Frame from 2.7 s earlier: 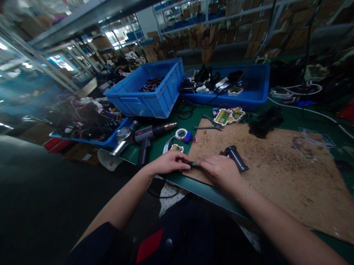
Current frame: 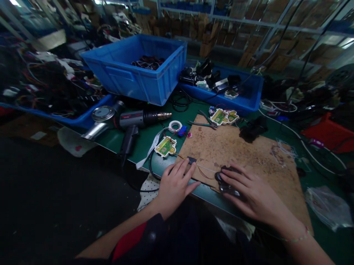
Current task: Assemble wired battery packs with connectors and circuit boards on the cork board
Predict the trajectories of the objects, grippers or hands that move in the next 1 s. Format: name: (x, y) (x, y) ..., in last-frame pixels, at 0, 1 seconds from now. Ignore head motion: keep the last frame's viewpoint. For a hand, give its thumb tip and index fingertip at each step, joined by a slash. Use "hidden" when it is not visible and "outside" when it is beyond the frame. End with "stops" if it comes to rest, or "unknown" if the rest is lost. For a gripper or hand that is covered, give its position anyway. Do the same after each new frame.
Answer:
right hand: (229, 194)/(220, 176) (224, 187)/(220, 176)

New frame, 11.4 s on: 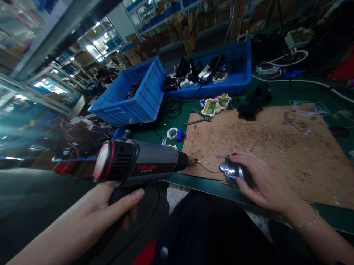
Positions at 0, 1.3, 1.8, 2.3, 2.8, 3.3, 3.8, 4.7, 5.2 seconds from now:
gray and black heat gun: (141, 163) hidden hidden hidden (145, 139) (142, 135) (142, 138) stops
green-handled pliers: (200, 119) (200, 119) (200, 119) (200, 119) (200, 119) (200, 119) (203, 119) (180, 169) (181, 171)

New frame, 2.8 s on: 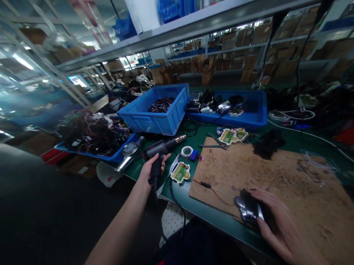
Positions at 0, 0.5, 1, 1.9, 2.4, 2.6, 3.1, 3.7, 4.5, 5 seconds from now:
green-handled pliers: (216, 145) (216, 145) (219, 146) (194, 192) (194, 195) (194, 194) (193, 195) (202, 198) (204, 198) (212, 158)
left hand: (159, 156)/(166, 156) (165, 154)/(163, 154) (210, 151)/(220, 138) (195, 203)/(195, 183) (194, 206)/(194, 187) (193, 208)/(195, 186) (192, 205)/(194, 185) (205, 215)/(206, 192) (209, 217)/(207, 192) (212, 171)/(210, 152)

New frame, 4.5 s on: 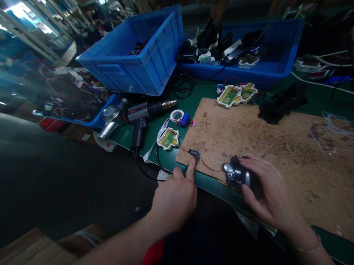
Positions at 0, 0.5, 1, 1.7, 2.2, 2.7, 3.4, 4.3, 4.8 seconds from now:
green-handled pliers: (191, 163) (202, 121) (220, 110) (217, 113) stops
green circuit board in white casing: (168, 138) (168, 138) (168, 138) (168, 138) (173, 138) (174, 134) (177, 142) (213, 93) (212, 93)
glossy black plastic housing: (238, 174) (238, 171) (242, 171) (245, 173) (246, 172) (250, 166) (248, 164) (252, 119) (258, 113)
wire connector with black sleeve: (194, 153) (193, 154) (192, 154) (189, 154) (187, 153) (193, 148) (201, 146) hidden hidden
left hand: (192, 181)/(193, 159) (198, 136)/(199, 113) (214, 120)/(214, 117) (218, 165)/(204, 154) (169, 139)/(168, 129) (172, 142)/(160, 126) (177, 149)/(171, 134) (224, 82)/(220, 79) (268, 38)/(263, 38)
right hand: (243, 186)/(242, 164) (245, 187)/(247, 165) (234, 187)/(247, 159) (230, 184)/(244, 157) (232, 183)/(252, 156) (236, 176)/(263, 153) (234, 175)/(258, 150) (255, 119)/(269, 98) (261, 119)/(261, 102)

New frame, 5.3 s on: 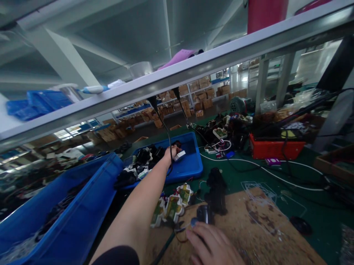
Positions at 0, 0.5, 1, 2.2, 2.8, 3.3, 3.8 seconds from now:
green circuit board in white casing: (179, 154) (124, 151) outside outside outside outside outside
blue battery pack: hidden (145, 161) hidden outside hidden hidden hidden
left hand: (181, 145)/(179, 145) (113, 130)/(114, 137) unknown
right hand: (198, 245)/(187, 234) (202, 261)/(187, 241) outside outside outside outside outside

